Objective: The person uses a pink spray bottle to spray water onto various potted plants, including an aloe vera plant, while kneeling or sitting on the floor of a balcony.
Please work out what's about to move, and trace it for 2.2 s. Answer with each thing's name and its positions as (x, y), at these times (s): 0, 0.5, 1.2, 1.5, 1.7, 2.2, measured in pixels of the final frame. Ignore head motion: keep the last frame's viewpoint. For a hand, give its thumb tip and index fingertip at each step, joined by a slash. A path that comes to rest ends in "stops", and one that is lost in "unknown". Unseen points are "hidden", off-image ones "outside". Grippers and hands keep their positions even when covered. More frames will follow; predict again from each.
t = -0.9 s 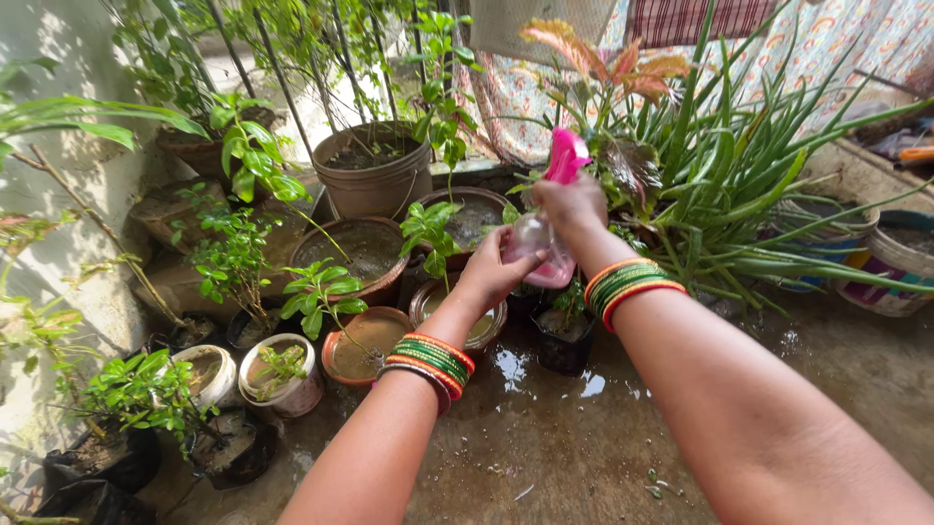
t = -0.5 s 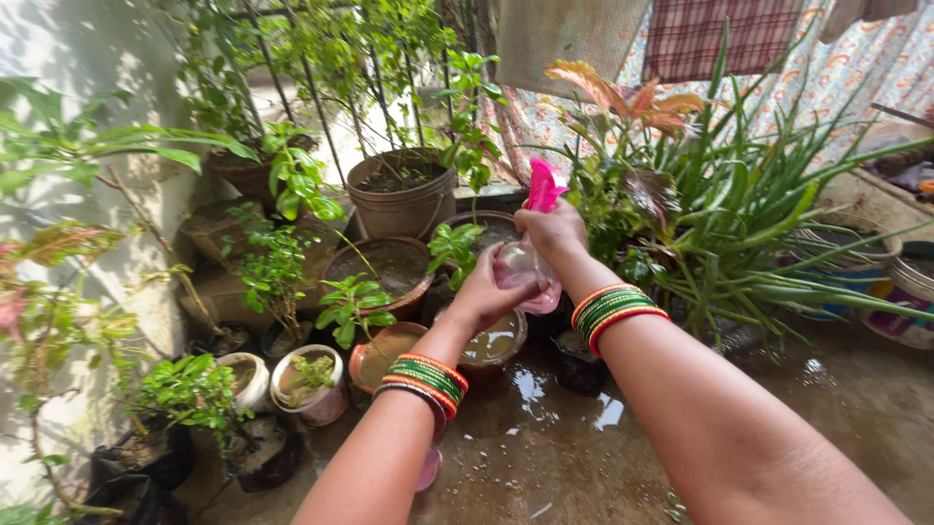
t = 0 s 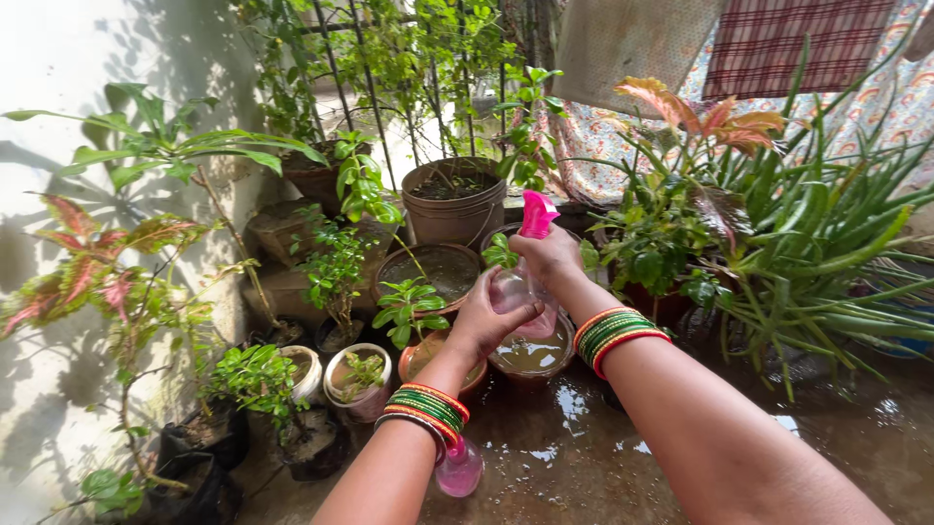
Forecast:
clear spray bottle with pink trigger: (528, 279) (508, 287) (521, 285) (537, 291) (548, 289) (578, 279)
left hand: (539, 310)/(501, 268) (524, 319)/(480, 279) (537, 320)/(506, 284) (551, 327)/(521, 289) (564, 322)/(536, 284) (588, 320)/(547, 273)
right hand: (515, 243)/(532, 241) (486, 257)/(497, 248) (494, 259)/(511, 239) (508, 265)/(531, 246) (522, 262)/(542, 246) (556, 248)/(579, 234)

